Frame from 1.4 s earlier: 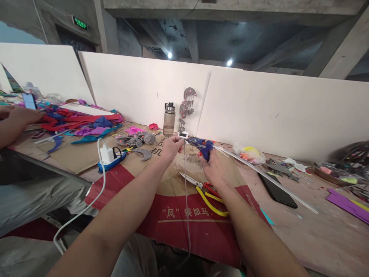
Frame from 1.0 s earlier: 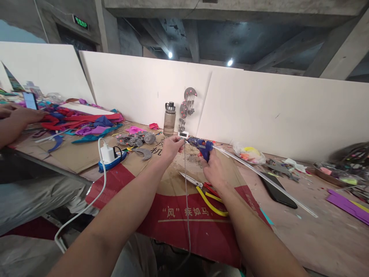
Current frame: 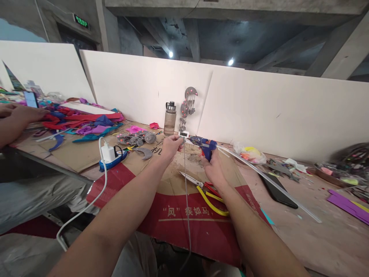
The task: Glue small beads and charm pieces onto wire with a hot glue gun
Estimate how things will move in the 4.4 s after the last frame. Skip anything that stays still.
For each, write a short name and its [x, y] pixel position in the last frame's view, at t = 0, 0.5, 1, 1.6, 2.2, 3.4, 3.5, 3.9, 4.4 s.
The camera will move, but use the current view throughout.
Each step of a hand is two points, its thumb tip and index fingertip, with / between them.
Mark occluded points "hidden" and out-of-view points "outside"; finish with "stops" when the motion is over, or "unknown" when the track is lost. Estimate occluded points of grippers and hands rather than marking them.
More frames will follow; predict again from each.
blue hot glue gun: [205, 145] [203, 161] [204, 161] [204, 161] [204, 161] [204, 161] [204, 161] [204, 161] hidden
grey cord with small grey charm: [184, 140] [189, 144] [199, 150] [202, 149] [203, 150] [197, 152] [198, 152] [191, 148] [189, 146]
left hand: [185, 139]/[183, 142] [189, 142]/[188, 144] [197, 150]/[196, 151] [203, 151]/[200, 151] [204, 153]/[203, 152] [197, 150]/[195, 151] [197, 150]/[195, 151] [193, 145]/[191, 146] [192, 142]/[190, 144]
right hand: [203, 155]/[205, 148] [207, 162]/[211, 164] [201, 151]/[203, 153] [205, 150]/[205, 152] [206, 150]/[206, 152] [201, 156]/[199, 150] [201, 156]/[198, 150] [213, 154]/[211, 158] unknown

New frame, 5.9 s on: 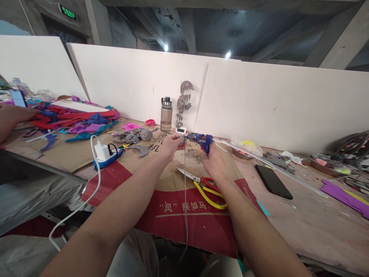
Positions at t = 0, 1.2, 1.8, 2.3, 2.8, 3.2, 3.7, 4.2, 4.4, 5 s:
blue hot glue gun: [202, 140] [203, 140] [203, 140] [203, 140] [211, 144] [201, 156] stops
grey cord with small grey charm: [184, 140] [185, 140] [185, 139] [185, 139] [186, 140] [191, 143] [198, 145] stops
left hand: [187, 138]/[184, 139] [187, 138]/[185, 139] [187, 138]/[185, 139] [188, 138]/[185, 139] [188, 140]/[185, 141] [194, 143]/[191, 142] [198, 149]/[197, 146] [199, 144]/[196, 146] [198, 144]/[195, 146] [197, 148]/[196, 149]
right hand: [203, 150]/[206, 141] [204, 150]/[206, 143] [205, 150]/[207, 141] [204, 149]/[206, 141] [207, 150]/[209, 151] [204, 148]/[206, 148] [200, 148]/[200, 148] [200, 149]/[199, 150] [200, 150]/[198, 151] [201, 148]/[202, 146]

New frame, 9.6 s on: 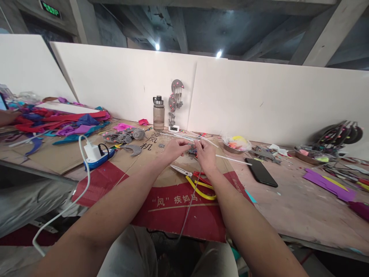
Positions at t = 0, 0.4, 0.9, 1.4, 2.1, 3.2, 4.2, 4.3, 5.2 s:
left hand: [191, 146]/[193, 148] [194, 149]/[193, 151] [194, 148]/[192, 153] [190, 149]/[191, 151] [187, 143]/[185, 143] [192, 144]/[190, 146] [191, 142]/[188, 144] stops
right hand: [196, 140]/[196, 149] [197, 140]/[196, 150] [196, 140]/[196, 150] [195, 140]/[197, 150] [190, 145]/[191, 147] [192, 145]/[192, 147] stops

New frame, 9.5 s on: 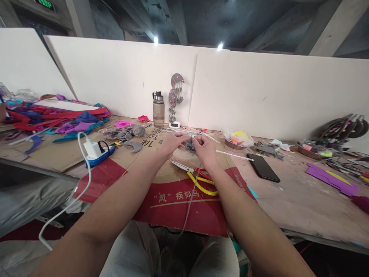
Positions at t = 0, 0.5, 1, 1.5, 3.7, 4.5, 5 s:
grey cord with small grey charm: [190, 141] [187, 140] [179, 137] [174, 134] [150, 128] [174, 135] [175, 126]
left hand: [191, 138]/[189, 142] [187, 138]/[185, 140] [181, 134]/[179, 136] [177, 129]/[175, 134] [150, 125]/[152, 127] [177, 129]/[176, 131] [175, 123]/[175, 127]
right hand: [193, 139]/[193, 143] [193, 139]/[192, 143] [204, 140]/[203, 145] [175, 150]/[173, 151] [232, 21]/[205, 39] [191, 133]/[192, 133] [197, 178]/[192, 171]

